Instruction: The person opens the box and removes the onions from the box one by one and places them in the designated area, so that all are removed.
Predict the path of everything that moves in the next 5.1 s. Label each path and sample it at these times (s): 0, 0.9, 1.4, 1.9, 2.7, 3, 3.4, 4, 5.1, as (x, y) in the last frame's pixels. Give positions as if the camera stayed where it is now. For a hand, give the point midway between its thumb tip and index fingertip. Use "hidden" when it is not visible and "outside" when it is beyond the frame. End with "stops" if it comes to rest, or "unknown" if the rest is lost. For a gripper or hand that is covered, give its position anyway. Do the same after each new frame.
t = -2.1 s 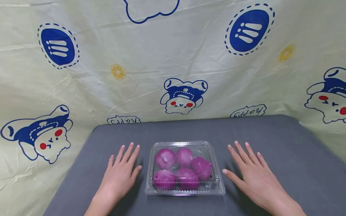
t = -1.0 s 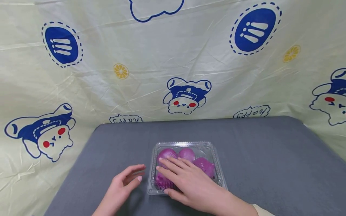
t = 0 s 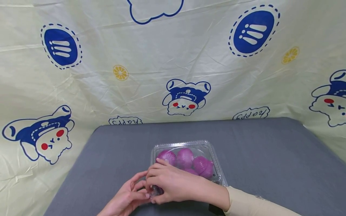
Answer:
right hand: (157, 194) (155, 194) (155, 193) (155, 193) (154, 188) (154, 189) (171, 181) (195, 175) (207, 178)

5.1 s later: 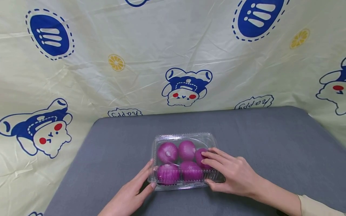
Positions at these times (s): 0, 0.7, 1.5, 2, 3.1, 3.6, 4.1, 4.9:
clear plastic clamshell box: (185, 163) (187, 162) (189, 159) (188, 155) stops
right hand: (208, 170) (208, 166) (221, 139) (220, 112) (214, 104) (209, 116) (210, 117) (211, 128)

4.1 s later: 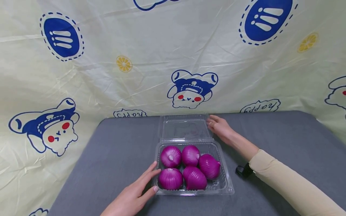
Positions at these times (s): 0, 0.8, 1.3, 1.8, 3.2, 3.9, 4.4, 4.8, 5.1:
purple onion: (209, 166) (209, 166) (209, 166) (211, 168) (220, 155) (239, 149) (246, 145) (249, 143) (250, 142)
right hand: (215, 120) (216, 131) (212, 158) (211, 167) (221, 154) (237, 148) (246, 144) (249, 142) (251, 141)

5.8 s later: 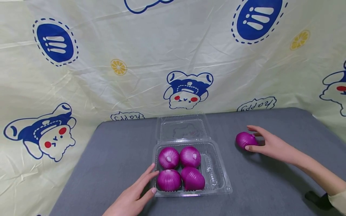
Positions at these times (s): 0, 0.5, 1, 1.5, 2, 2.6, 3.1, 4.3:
purple onion: (193, 178) (193, 178) (193, 178) (193, 178) (193, 178) (194, 178) (193, 176) (214, 165)
right hand: (251, 136) (238, 140) (219, 148) (201, 163) (194, 175) (194, 177) (196, 175) (217, 164)

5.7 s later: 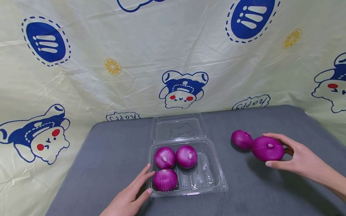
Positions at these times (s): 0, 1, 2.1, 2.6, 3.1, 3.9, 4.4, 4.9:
purple onion: (268, 149) (269, 141) (267, 144) stops
purple onion: (187, 157) (187, 157) (187, 157) (187, 157) (187, 157) (187, 157) (187, 162) (186, 165)
right hand: (268, 147) (271, 139) (270, 134) (247, 140) (222, 148) (195, 155) (191, 158) (191, 164)

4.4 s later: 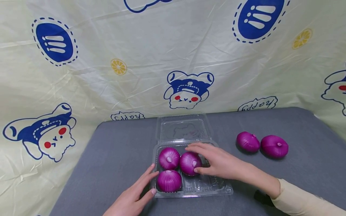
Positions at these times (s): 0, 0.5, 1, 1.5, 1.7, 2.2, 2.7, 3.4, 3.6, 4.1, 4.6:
purple onion: (191, 163) (190, 167) (191, 168) (192, 166) (192, 166) (193, 164) (197, 158) (219, 144) (227, 142) (249, 133) (264, 130)
right hand: (196, 159) (195, 166) (196, 167) (196, 165) (197, 166) (198, 165) (202, 158) (225, 146) (232, 143) (255, 133) (271, 129)

